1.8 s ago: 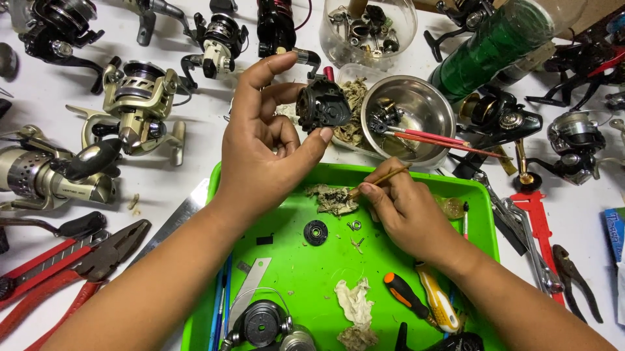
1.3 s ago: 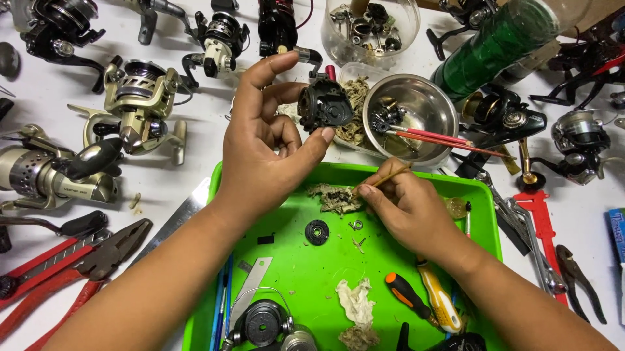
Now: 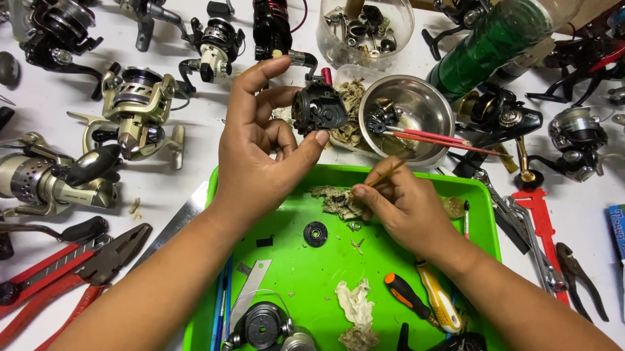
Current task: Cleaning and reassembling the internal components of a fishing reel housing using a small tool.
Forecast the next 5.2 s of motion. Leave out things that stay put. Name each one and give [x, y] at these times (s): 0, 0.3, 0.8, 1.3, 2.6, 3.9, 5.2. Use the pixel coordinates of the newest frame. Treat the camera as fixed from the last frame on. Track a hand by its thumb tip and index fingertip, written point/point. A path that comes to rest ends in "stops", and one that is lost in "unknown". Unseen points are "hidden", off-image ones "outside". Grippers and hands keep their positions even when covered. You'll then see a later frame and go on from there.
black fishing reel housing: [318, 109] [319, 109] [321, 111] [322, 111] [330, 119] [342, 140] [343, 143]
thin yellow wooden stick: [378, 180] [389, 181] [402, 182] [386, 188] [424, 174] [418, 158] [394, 189]
left hand: [322, 135]/[282, 70] [321, 136]/[285, 71] [323, 139]/[289, 69] [324, 138]/[286, 70] [331, 148]/[313, 73] [341, 167]/[347, 115] [343, 170]/[346, 116]
right hand: [358, 192]/[369, 188] [369, 188]/[376, 188] [388, 189]/[382, 184] [376, 196]/[367, 197] [410, 180]/[404, 181] [385, 157]/[388, 150] [374, 182]/[370, 174]

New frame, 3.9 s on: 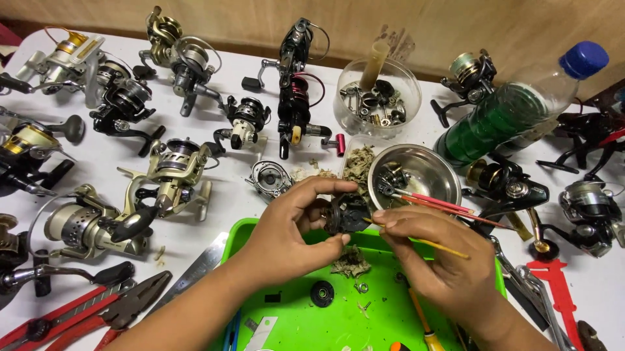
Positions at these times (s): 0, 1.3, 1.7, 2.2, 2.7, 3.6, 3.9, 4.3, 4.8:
thin yellow wooden stick: [416, 239] [394, 268] [389, 274] [391, 270] [405, 267] [398, 267] [395, 272] [400, 271] [390, 274]
right hand: [386, 234]/[389, 230] [376, 258]/[371, 251] [382, 273]/[366, 252] [377, 263]/[371, 250] [377, 256]/[384, 252] [376, 258]/[375, 252] [384, 269]/[376, 250] [375, 260]/[377, 254] [378, 270]/[370, 253]

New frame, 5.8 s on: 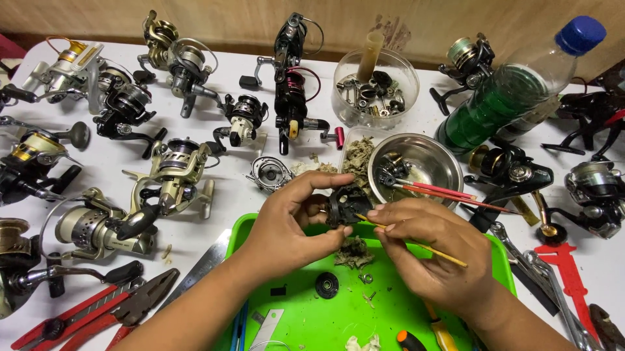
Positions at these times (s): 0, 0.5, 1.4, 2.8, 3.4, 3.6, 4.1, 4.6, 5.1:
thin yellow wooden stick: [411, 240] [404, 244] [425, 242] [417, 238] [417, 237] [414, 238] [415, 234] [418, 233] [426, 239]
right hand: [378, 235]/[389, 234] [373, 235]/[379, 235] [389, 230]/[403, 231] [385, 230]/[395, 231] [385, 228]/[394, 230] [382, 231]/[391, 231] [381, 229]/[390, 230] [382, 228]/[393, 230] [390, 232]/[398, 231]

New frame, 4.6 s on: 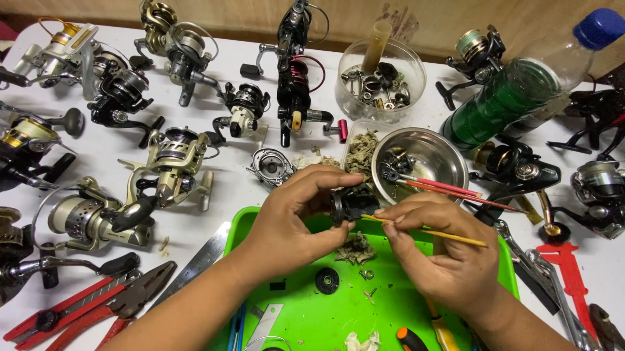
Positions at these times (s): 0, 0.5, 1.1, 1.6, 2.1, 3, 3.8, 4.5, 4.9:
thin yellow wooden stick: [425, 230] [434, 237] [420, 241] [417, 242] [413, 248] [412, 250] [428, 243] [424, 240] [431, 238]
left hand: [349, 221]/[361, 180] [349, 222]/[360, 178] [347, 229]/[363, 177] [344, 228]/[362, 176] [347, 226]/[360, 175] [345, 229]/[364, 178] [345, 228]/[362, 174] [347, 233]/[363, 179] [350, 229]/[362, 179]
right hand: [387, 225]/[399, 227] [395, 229]/[405, 228] [387, 232]/[394, 232] [385, 234]/[392, 234] [378, 236]/[387, 236] [379, 238]/[386, 238] [390, 231]/[401, 233] [387, 229]/[395, 228] [392, 232]/[402, 232]

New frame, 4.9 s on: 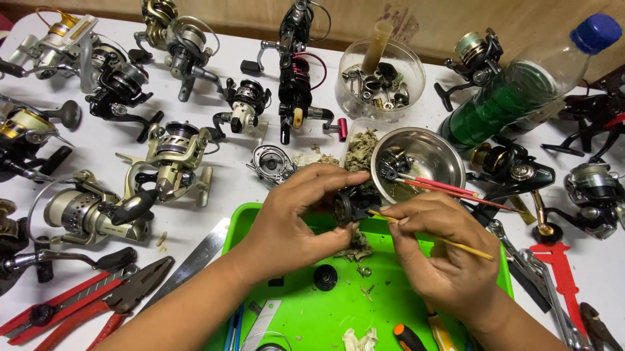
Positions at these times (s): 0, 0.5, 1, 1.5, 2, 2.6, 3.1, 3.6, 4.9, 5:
thin yellow wooden stick: [431, 234] [422, 241] [417, 239] [424, 245] [425, 246] [431, 235] [432, 235] [422, 238] [434, 234] [441, 229]
right hand: [393, 228]/[403, 228] [387, 232]/[395, 232] [381, 231]/[393, 232] [387, 232]/[399, 233] [388, 233]/[399, 233] [394, 223]/[403, 222] [395, 224]/[405, 225] [386, 227]/[392, 227] [394, 228]/[404, 224] [403, 220]/[414, 219]

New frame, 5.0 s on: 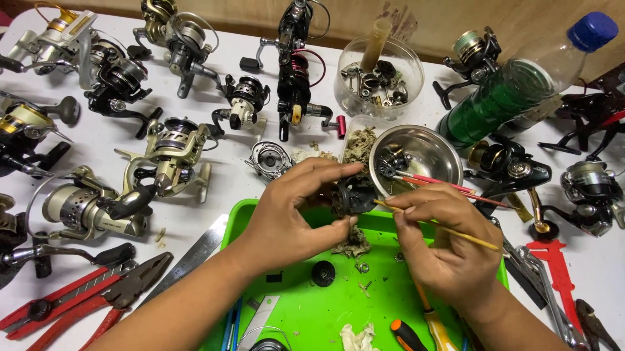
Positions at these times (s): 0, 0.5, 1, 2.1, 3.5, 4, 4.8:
black fishing reel housing: [353, 195] [351, 195] [350, 196] [324, 163] [328, 168] stops
thin yellow wooden stick: [436, 224] [419, 231] [419, 229] [400, 203] [393, 226] [396, 226] [392, 229]
left hand: [353, 220]/[360, 166] [351, 220]/[359, 165] [351, 220]/[359, 165] [329, 184]/[324, 135] [334, 189]/[325, 138] stops
right hand: [399, 215]/[409, 215] [383, 224]/[393, 224] [385, 218]/[394, 218] [379, 219]/[372, 210] [375, 235]/[368, 235] [378, 233]/[377, 234] [370, 235]/[370, 241]

